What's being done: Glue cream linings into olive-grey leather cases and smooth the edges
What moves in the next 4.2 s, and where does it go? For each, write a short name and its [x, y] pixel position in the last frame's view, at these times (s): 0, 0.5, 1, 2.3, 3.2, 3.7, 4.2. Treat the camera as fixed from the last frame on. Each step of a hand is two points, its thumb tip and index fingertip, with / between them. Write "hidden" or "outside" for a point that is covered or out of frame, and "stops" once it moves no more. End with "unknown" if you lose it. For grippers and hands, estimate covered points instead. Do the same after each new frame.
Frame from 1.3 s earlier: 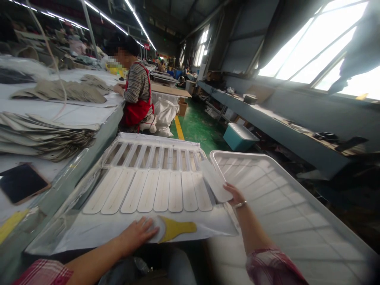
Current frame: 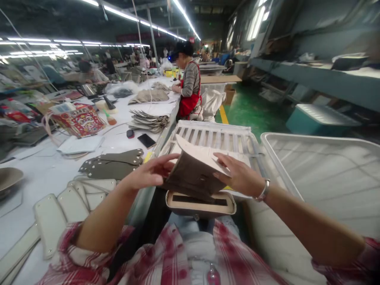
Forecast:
olive-grey leather case: [199, 199] [203, 210] [201, 202] [194, 214] [197, 207] [198, 209] [196, 213]
cream lining strip: [201, 158] [209, 190] [202, 181] [196, 201] [204, 198] [208, 199] [204, 202]
left hand: [171, 182]/[182, 157] [185, 198]/[192, 194] [175, 189]/[171, 181] [169, 197]/[178, 190] [202, 200]/[203, 200] [215, 202]/[225, 196] [216, 206]/[226, 198]
right hand: [213, 172]/[212, 155] [222, 202]/[218, 179] [216, 198]/[208, 173] [214, 214]/[201, 194] [224, 184]/[219, 176] [232, 199]/[224, 194] [235, 198]/[226, 195]

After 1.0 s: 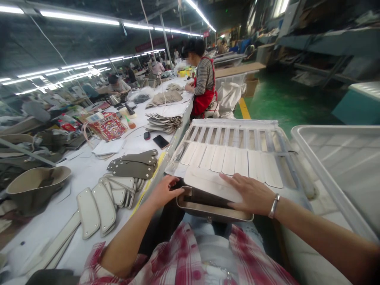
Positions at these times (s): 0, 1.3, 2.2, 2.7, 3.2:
olive-grey leather case: [214, 206] [206, 215] [211, 207] [213, 208] [212, 211]
cream lining strip: [214, 184] [208, 203] [217, 200] [221, 200] [217, 204]
left hand: [184, 191]/[181, 183] [179, 198]/[189, 192] [213, 203]/[214, 203] [228, 207]/[240, 201] [229, 211]/[241, 204]
right hand: [228, 202]/[219, 175] [226, 220]/[212, 198] [238, 188]/[234, 179] [249, 205]/[239, 199] [252, 204]/[242, 200]

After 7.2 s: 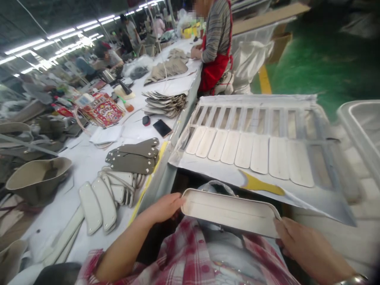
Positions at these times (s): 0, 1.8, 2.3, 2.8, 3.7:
olive-grey leather case: [229, 222] [232, 221] [235, 220] [224, 216] [220, 216]
cream lining strip: [229, 213] [232, 213] [235, 212] [224, 210] [220, 210]
right hand: [283, 233]/[275, 231] [280, 231]/[272, 229] [288, 232]/[270, 222] [276, 224]/[277, 232] [277, 215]/[280, 230]

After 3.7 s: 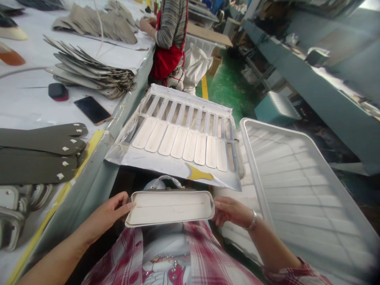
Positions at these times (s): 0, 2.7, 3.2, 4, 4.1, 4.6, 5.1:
olive-grey leather case: [170, 214] [183, 211] [179, 206] [170, 202] [169, 201] [171, 192] [171, 196]
cream lining strip: [170, 207] [184, 218] [184, 214] [171, 209] [170, 209] [173, 202] [171, 200]
right hand: [213, 200]/[214, 210] [205, 200]/[200, 201] [198, 198]/[191, 195] [159, 192]/[151, 194] [152, 192]/[145, 194] [168, 187]/[162, 186] [194, 181]/[186, 179]

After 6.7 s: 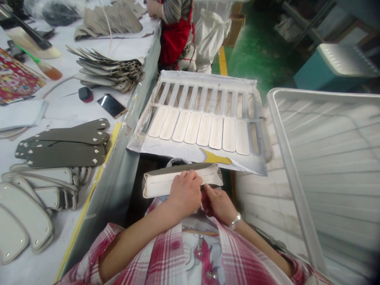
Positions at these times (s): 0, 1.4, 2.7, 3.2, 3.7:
olive-grey leather case: [182, 177] [178, 175] [170, 173] [174, 175] [186, 183]
cream lining strip: [180, 181] [179, 177] [169, 174] [174, 175] [192, 179]
left hand: [198, 186]/[199, 188] [156, 189]/[156, 191] [141, 190]/[141, 191] [143, 187]/[145, 173] [185, 185]/[189, 168]
right hand: [203, 183]/[203, 201] [174, 182]/[173, 198] [149, 183]/[149, 201] [166, 181]/[165, 199] [215, 196]/[215, 209]

